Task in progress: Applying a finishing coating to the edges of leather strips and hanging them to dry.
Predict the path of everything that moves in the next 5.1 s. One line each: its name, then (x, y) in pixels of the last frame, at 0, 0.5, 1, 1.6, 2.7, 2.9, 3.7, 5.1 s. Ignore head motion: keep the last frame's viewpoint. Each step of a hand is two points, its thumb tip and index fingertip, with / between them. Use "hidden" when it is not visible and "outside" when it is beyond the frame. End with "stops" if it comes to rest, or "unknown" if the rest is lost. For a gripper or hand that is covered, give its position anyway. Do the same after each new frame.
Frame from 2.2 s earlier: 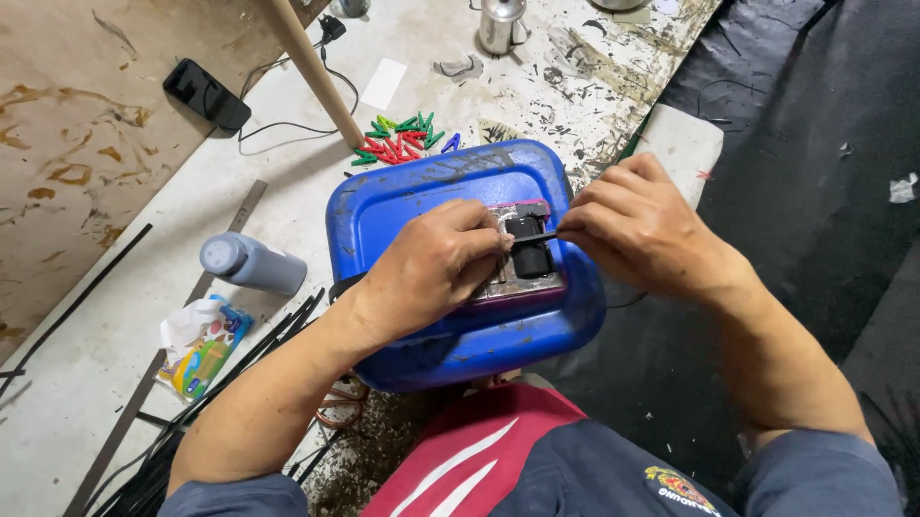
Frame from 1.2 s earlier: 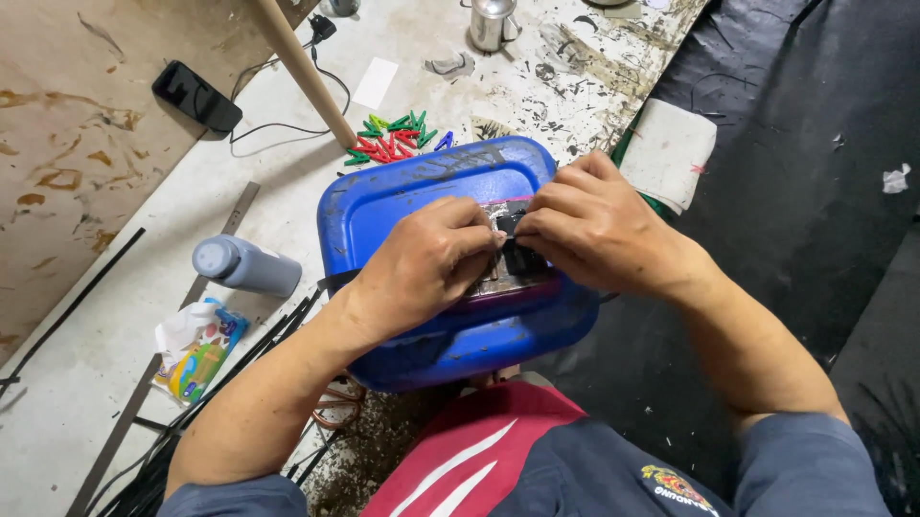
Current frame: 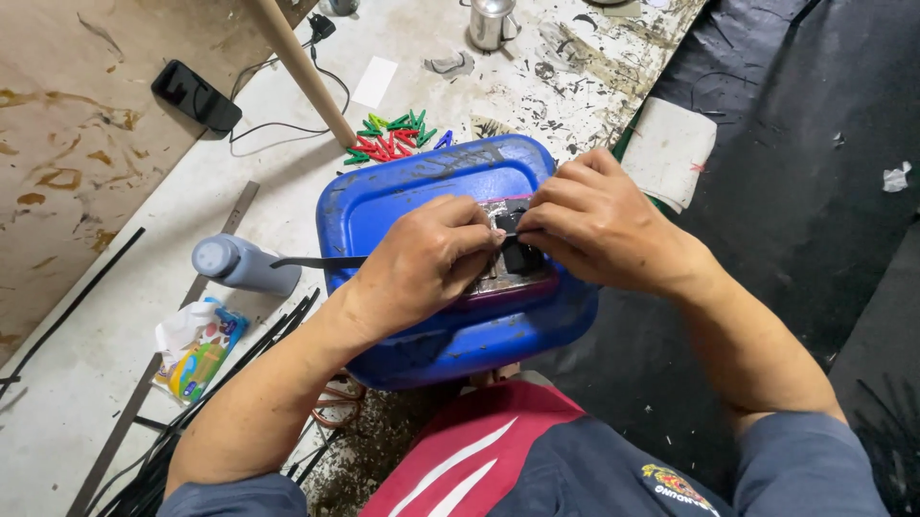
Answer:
right hand: (518, 232)/(531, 226) (542, 229)/(552, 224) (561, 224)/(570, 219) (562, 223)/(571, 217) (514, 232)/(529, 228) (551, 228)/(561, 223) (533, 230)/(546, 224) (514, 229)/(528, 225)

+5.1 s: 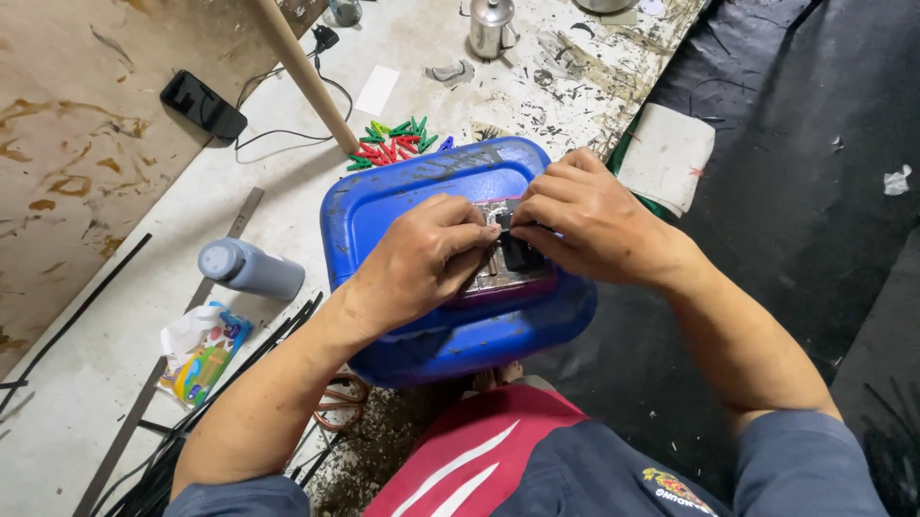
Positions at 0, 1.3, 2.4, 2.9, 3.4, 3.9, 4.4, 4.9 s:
black leather strip: (506, 233) (527, 229) (584, 273) (596, 364) outside outside outside outside
left hand: (485, 245)/(494, 249) (498, 250)/(514, 241) (574, 298)/(569, 299) (607, 368)/(602, 393) outside outside outside outside
right hand: (511, 228)/(526, 224) (534, 227)/(544, 225) (603, 275)/(605, 271) (610, 379)/(609, 372) (578, 459)/(550, 432) outside outside outside

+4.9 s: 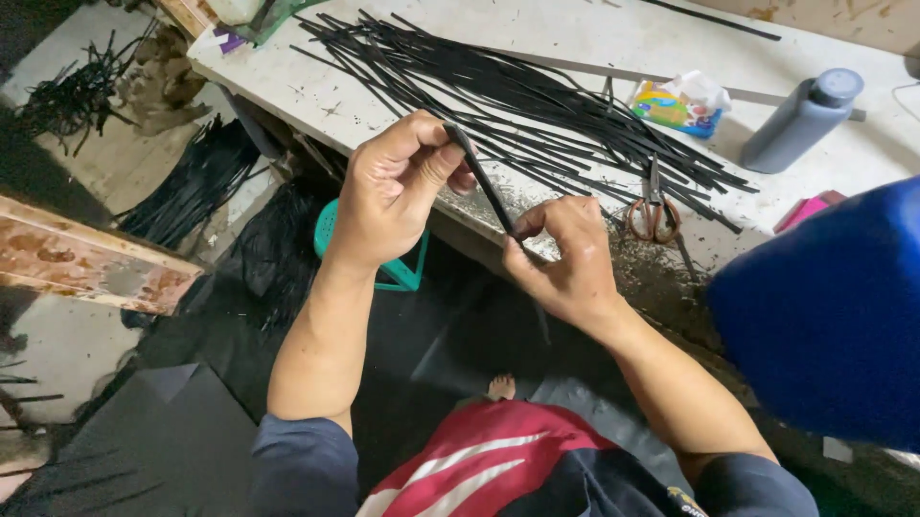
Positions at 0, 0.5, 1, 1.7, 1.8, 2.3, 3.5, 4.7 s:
black leather strip: (510, 233) (449, 205) (387, 179) (338, 113) (329, 103) (327, 87) (125, 58) (194, 151)
left hand: (460, 145)/(467, 162) (396, 120)/(405, 136) (336, 92)/(348, 97) (278, 60)/(296, 81) (270, 56)/(290, 82) (268, 39)/(283, 76) (75, 29)/(97, 53) outside
right hand: (505, 239)/(520, 236) (453, 217)/(466, 215) (421, 231)/(434, 178) (407, 208)/(440, 191) (405, 208)/(435, 192) (406, 211)/(425, 204) (345, 230)/(356, 217) (311, 220)/(318, 218)

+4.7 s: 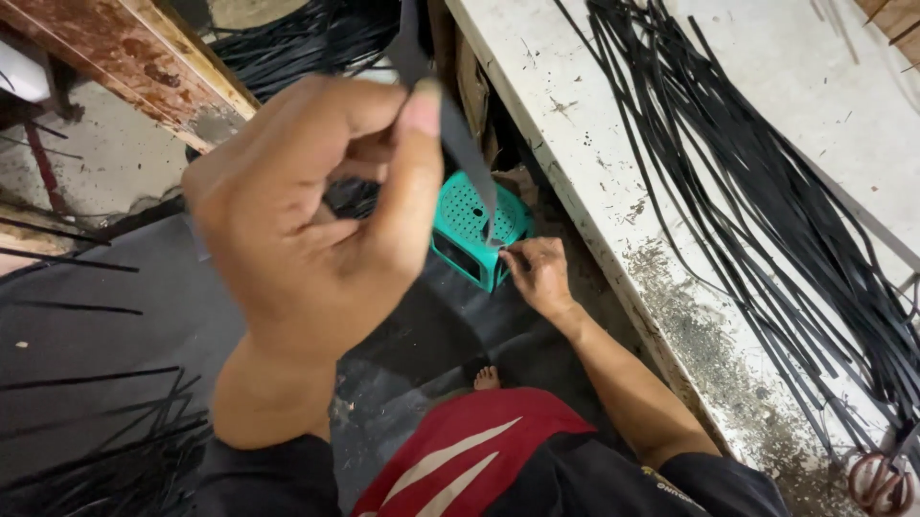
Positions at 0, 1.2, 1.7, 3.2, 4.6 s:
black leather strip: (482, 180) outside outside hidden hidden
left hand: (412, 103)/(421, 154) outside outside unknown
right hand: (500, 253)/(507, 252) outside outside unknown

